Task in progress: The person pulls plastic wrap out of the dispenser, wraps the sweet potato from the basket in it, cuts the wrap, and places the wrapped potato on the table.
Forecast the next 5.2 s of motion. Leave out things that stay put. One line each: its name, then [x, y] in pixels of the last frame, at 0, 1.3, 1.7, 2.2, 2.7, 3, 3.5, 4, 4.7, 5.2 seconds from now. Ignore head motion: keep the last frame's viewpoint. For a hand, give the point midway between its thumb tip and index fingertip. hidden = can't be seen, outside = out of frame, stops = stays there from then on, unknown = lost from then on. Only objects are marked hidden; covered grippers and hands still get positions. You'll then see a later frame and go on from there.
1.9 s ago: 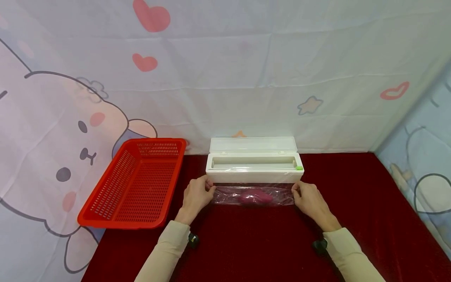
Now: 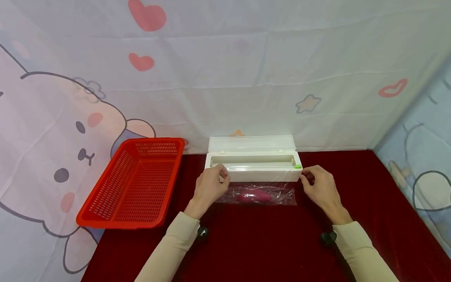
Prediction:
left hand: [226, 175] [250, 167] [255, 165] [268, 160] [281, 159] [287, 160] [294, 165] [292, 166] [288, 165] [286, 165]
right hand: [295, 173] [290, 164] stops

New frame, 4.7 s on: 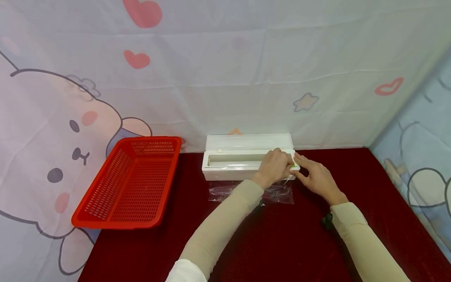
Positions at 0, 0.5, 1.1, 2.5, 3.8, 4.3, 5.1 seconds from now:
green cutter slider: [292, 166] [290, 165] [288, 165] [281, 165] [278, 165] [276, 165] [270, 165]
left hand: [286, 163] [284, 163] [282, 163] [275, 164] [273, 164] [271, 164] [265, 164]

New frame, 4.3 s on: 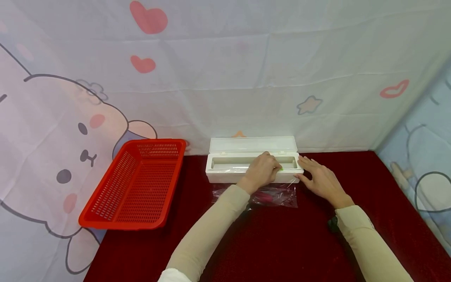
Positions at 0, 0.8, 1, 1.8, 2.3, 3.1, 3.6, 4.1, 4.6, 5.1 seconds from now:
green cutter slider: [280, 168] [273, 168] [272, 168] [271, 168] [265, 168] [254, 168] [250, 168] [249, 168] [240, 168] [234, 168]
left hand: [275, 167] [269, 166] [268, 166] [266, 166] [261, 166] [251, 166] [248, 167] [246, 167] [239, 167] [232, 167]

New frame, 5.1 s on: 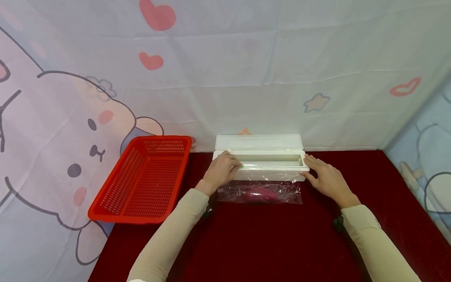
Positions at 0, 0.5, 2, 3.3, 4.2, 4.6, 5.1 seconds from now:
green cutter slider: [239, 165] [233, 165] [221, 165] [215, 165] stops
left hand: [237, 164] [233, 165] [221, 164] [213, 164] [213, 164] [217, 163] [224, 165]

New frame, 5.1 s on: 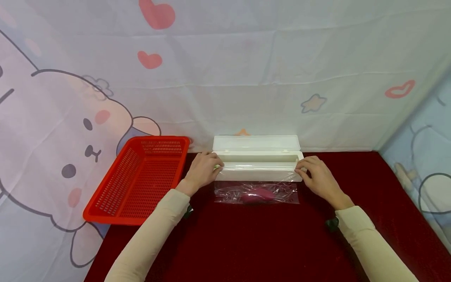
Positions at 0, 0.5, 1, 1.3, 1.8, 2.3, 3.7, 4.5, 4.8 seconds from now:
left hand: [221, 165] [221, 166] [219, 166] [219, 166] [219, 167] [218, 170] [217, 181] [217, 186] [217, 187]
right hand: [290, 169] [291, 171] [291, 171] [291, 171] [291, 172] [292, 174] [294, 187] [294, 194] [294, 195]

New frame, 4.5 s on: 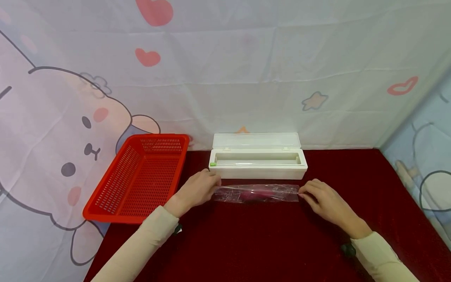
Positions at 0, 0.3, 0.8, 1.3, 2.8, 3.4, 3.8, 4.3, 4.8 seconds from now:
left hand: [217, 184] [217, 186] [217, 188] [218, 189] [219, 195] [220, 195] [219, 194] [214, 193] [217, 186]

